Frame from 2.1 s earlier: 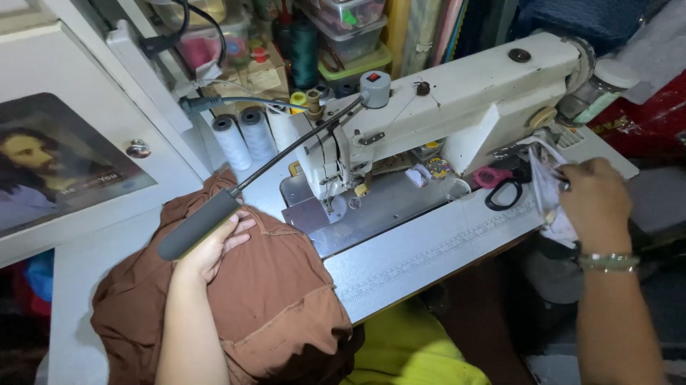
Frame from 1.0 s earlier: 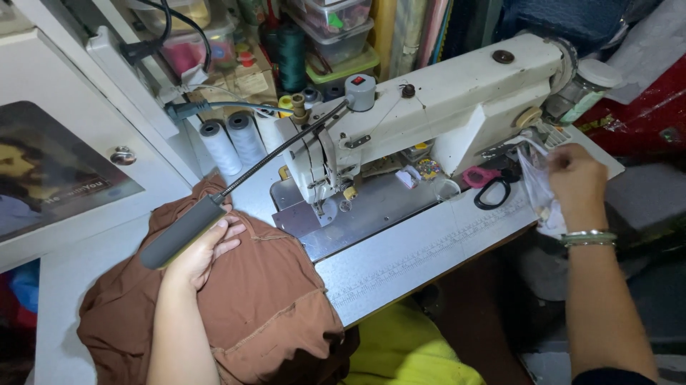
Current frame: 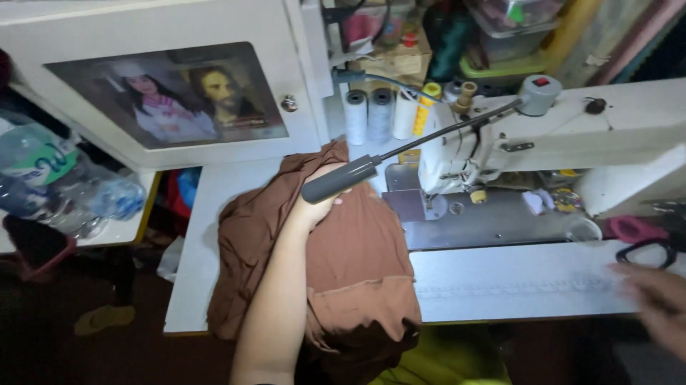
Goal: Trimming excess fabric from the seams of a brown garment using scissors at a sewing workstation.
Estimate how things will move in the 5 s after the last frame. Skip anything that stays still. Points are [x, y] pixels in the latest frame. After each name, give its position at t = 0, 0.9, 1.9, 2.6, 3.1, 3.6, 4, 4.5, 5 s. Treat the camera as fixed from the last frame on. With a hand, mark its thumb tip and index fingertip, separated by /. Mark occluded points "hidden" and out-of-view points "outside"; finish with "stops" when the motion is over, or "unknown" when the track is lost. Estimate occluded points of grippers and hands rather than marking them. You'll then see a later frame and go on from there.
brown garment: [322, 262] [316, 265] [237, 301] outside [26, 253] [184, 288] [214, 297] [207, 309] [277, 250]
left hand: [345, 185]/[347, 167] [351, 191]/[351, 174] [231, 230]/[258, 200] unknown
right hand: [593, 299]/[572, 276] [437, 241]/[432, 229] [371, 375]/[368, 317] [292, 332]/[284, 327] [182, 27]/outside [304, 330]/[323, 357] [345, 341]/[331, 332] outside [413, 299]/[408, 267]

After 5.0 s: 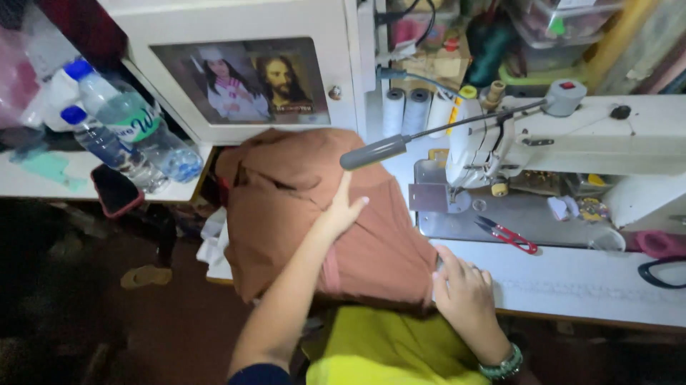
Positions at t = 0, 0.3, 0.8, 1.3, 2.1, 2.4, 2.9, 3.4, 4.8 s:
brown garment: [322, 219] [296, 223] [308, 219] [318, 214] [315, 214] [316, 215] [312, 218] [281, 264] [324, 301]
left hand: [364, 198]/[347, 167] [349, 200]/[339, 162] [388, 198]/[385, 175] [381, 184]/[377, 183] [412, 236]/[401, 182] [391, 220]/[383, 213] [393, 306]/[403, 301] [285, 384]/outside [322, 370]/[322, 372]
right hand: [440, 279]/[439, 248] [392, 293]/[386, 264] [413, 299]/[410, 268] [423, 302]/[420, 284] [421, 277]/[417, 254] [431, 278]/[422, 260] [429, 271]/[405, 259] [308, 206]/[307, 185] [505, 244]/[515, 222]

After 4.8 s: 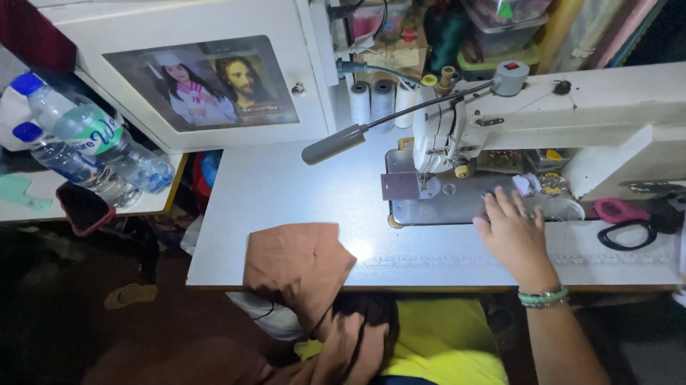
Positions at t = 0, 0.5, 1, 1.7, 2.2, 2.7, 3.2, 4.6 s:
brown garment: [305, 294] [313, 365] [363, 322] [370, 252] [368, 251] [368, 253] [367, 247] [381, 300]
left hand: [308, 360]/[309, 363] [348, 350]/[347, 345] [423, 234]/[418, 219] [394, 179]/[397, 177] [392, 179]/[396, 178] [391, 178]/[395, 176] [386, 172]/[389, 170] [335, 197]/[336, 182]
right hand: [471, 222]/[480, 201] [446, 223]/[451, 207] [431, 205]/[432, 190] [430, 193]/[433, 195] [428, 193]/[426, 183] [429, 197]/[423, 188] [411, 205]/[409, 191] [474, 325]/[455, 303]

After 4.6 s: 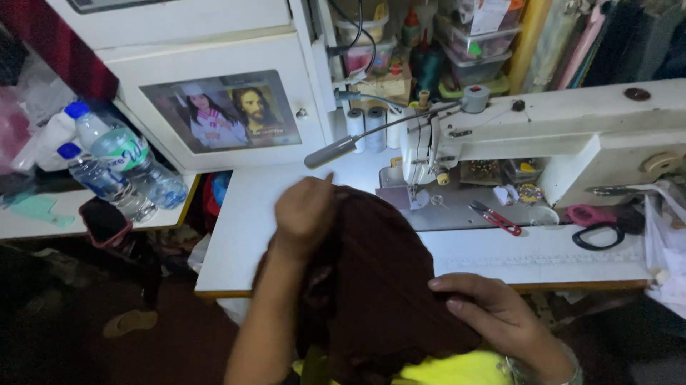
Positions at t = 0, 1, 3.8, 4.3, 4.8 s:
brown garment: [370, 278] [380, 262] stops
left hand: [330, 190]/[330, 178] [403, 199]/[399, 196] [403, 189]/[400, 188] [404, 188]/[402, 185] [398, 187]/[395, 176]
right hand: [452, 301]/[434, 281] [428, 208]/[420, 201] unknown

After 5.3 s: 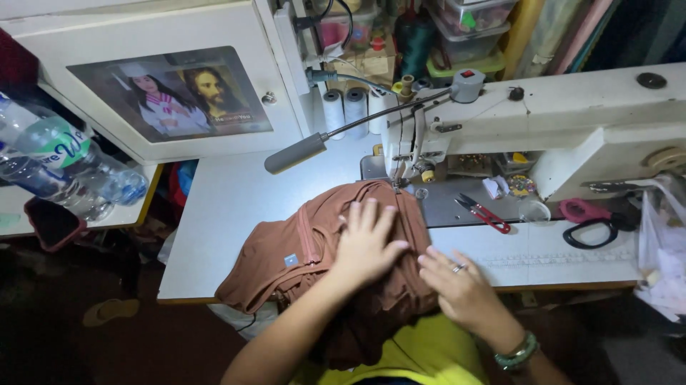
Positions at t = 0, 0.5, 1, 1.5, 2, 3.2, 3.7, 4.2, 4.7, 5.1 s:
brown garment: [338, 267] [322, 247] stops
left hand: [404, 242]/[390, 208] [395, 220]/[389, 198] [400, 229]/[398, 199] stops
right hand: [443, 287]/[423, 275] [429, 286]/[425, 281] [578, 202]/[597, 180] [575, 202]/[593, 183] [577, 202]/[593, 184] [586, 204]/[582, 191] [565, 213]/[570, 204] [412, 228]/[403, 209] stops

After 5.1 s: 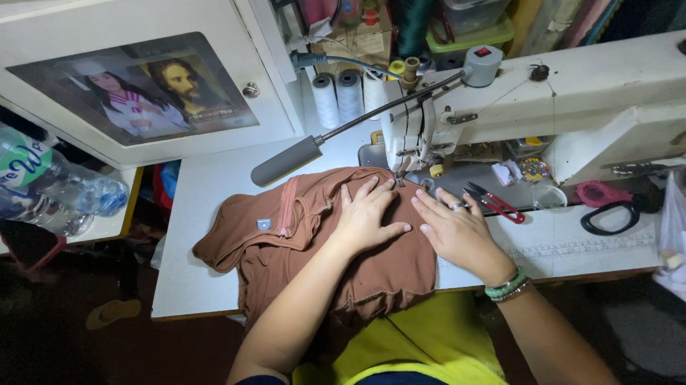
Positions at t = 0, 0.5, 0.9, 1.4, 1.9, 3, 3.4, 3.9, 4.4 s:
brown garment: [324, 248] [325, 240] [324, 239] [326, 242] [324, 239] [322, 240] [322, 239] [323, 237] [322, 232]
left hand: [407, 229]/[396, 195] [406, 219]/[395, 185] [398, 212]/[389, 186] [398, 210]/[392, 182] [398, 218]/[392, 182] [399, 238]/[396, 188] [400, 228]/[397, 188] [400, 223]/[393, 183] [397, 208]/[387, 166]
right hand: [426, 228]/[414, 204] [422, 231]/[414, 204] [417, 286]/[428, 258] [433, 255]/[436, 253] [476, 260]/[464, 251] [439, 283]/[424, 275] [438, 289]/[423, 276] [437, 286]/[422, 271] [432, 277]/[422, 260]

